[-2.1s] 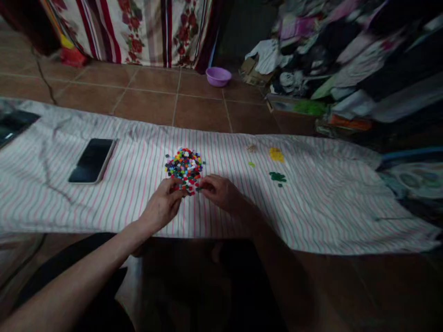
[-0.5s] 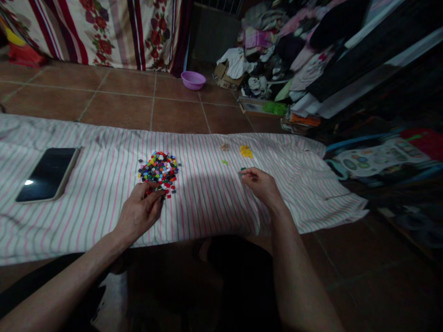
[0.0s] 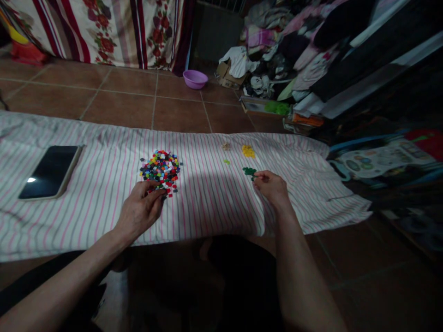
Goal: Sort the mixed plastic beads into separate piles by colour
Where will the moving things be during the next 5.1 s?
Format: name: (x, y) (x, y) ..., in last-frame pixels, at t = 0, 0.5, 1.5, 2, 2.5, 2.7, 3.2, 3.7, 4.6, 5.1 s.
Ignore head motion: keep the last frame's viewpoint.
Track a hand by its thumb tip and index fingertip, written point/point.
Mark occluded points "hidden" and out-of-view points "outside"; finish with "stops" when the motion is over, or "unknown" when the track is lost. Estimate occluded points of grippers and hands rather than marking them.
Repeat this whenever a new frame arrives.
left hand: (162, 197)/(165, 192) (158, 197)/(163, 192) (143, 196)/(149, 192) (145, 196)/(151, 192) (153, 198)/(155, 194) (149, 194)/(153, 192) (150, 194)/(155, 193) (157, 197)/(160, 190) (154, 194)/(159, 188) (160, 199)/(166, 194)
right hand: (256, 179)/(254, 176) (253, 174)/(253, 170) (169, 189)/(162, 186) (167, 191)/(162, 191) (164, 193)/(164, 195) (167, 190)/(165, 193) (164, 194)/(166, 195) (169, 190)/(166, 191) (178, 188)/(170, 189) (176, 191)/(171, 190)

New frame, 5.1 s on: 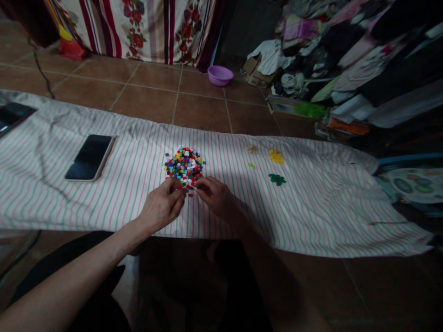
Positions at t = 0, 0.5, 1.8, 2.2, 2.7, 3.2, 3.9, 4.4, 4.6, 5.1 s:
dark green bead: (195, 186) (201, 188) (255, 178) (274, 182) (277, 184) hidden hidden hidden hidden hidden
left hand: (183, 196)/(188, 192) (179, 190)/(181, 185) (181, 190)/(183, 187) (180, 189)/(182, 186) (181, 189)/(182, 186) (180, 188)/(181, 186) (176, 191)/(180, 188) stops
right hand: (198, 190)/(194, 189) (206, 192)/(201, 192) (258, 182)/(255, 179) (277, 183)/(279, 180) (280, 186)/(280, 181) (282, 183)/(278, 179) (214, 177)/(210, 178) (187, 186)/(182, 186) stops

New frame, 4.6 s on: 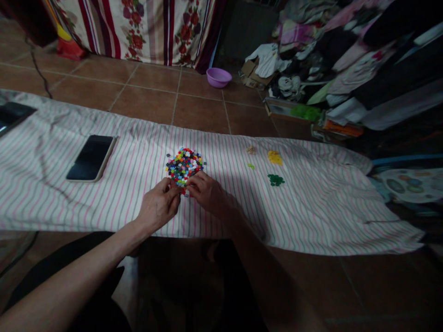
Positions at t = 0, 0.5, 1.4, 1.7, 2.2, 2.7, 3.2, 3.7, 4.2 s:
dark green bead: hidden hidden (190, 182) (197, 180) (206, 180) (231, 174) (270, 178) (276, 186) hidden
right hand: (188, 185)/(186, 187) (188, 187)/(184, 186) (193, 185)/(193, 181) (200, 183)/(197, 181) (209, 183)/(203, 182) (234, 176)/(229, 175) (274, 180)/(271, 180) (281, 188)/(277, 182) unknown

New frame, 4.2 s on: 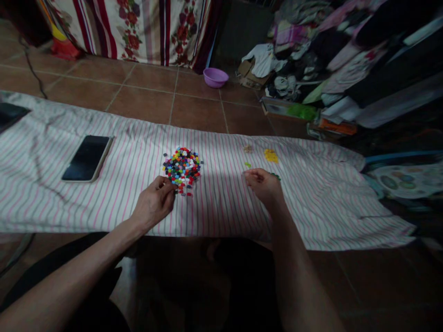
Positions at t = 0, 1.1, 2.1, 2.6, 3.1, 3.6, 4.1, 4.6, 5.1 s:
left hand: (172, 191)/(177, 188) (158, 191)/(170, 188) (161, 190)/(171, 184) (162, 191)/(174, 185) (161, 189)/(172, 186) (162, 187)/(170, 184) (163, 184)/(169, 183) stops

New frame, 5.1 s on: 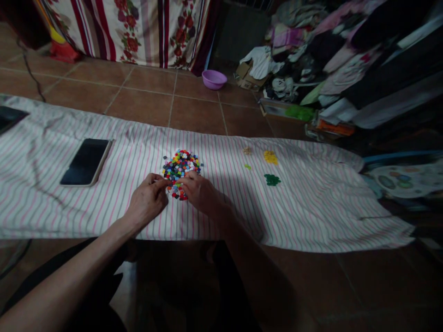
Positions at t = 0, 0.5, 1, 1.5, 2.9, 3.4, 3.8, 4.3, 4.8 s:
lime green bead: hidden hidden hidden (182, 179) (210, 178) (236, 172) (248, 172) stops
right hand: (183, 184)/(176, 184) (184, 184)/(179, 186) (181, 183)/(178, 184) (184, 181)/(183, 182) (209, 181)/(209, 180) (236, 174)/(235, 173) (251, 175)/(250, 173) (251, 173)/(249, 170) (249, 169)/(247, 165)

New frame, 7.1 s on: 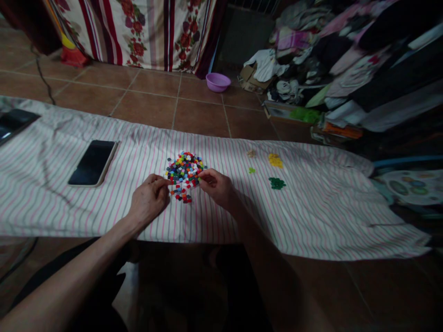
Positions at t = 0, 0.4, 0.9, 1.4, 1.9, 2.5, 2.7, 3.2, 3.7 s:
lime green bead: (199, 177) (214, 178) (248, 170) (255, 174) stops
right hand: (200, 182)/(199, 179) (215, 181)/(214, 177) (247, 172)/(247, 169) (260, 176)/(256, 173) (258, 176)/(254, 172) (227, 172)/(222, 170) (206, 176)/(199, 175) (189, 184)/(180, 186) (191, 184)/(182, 188)

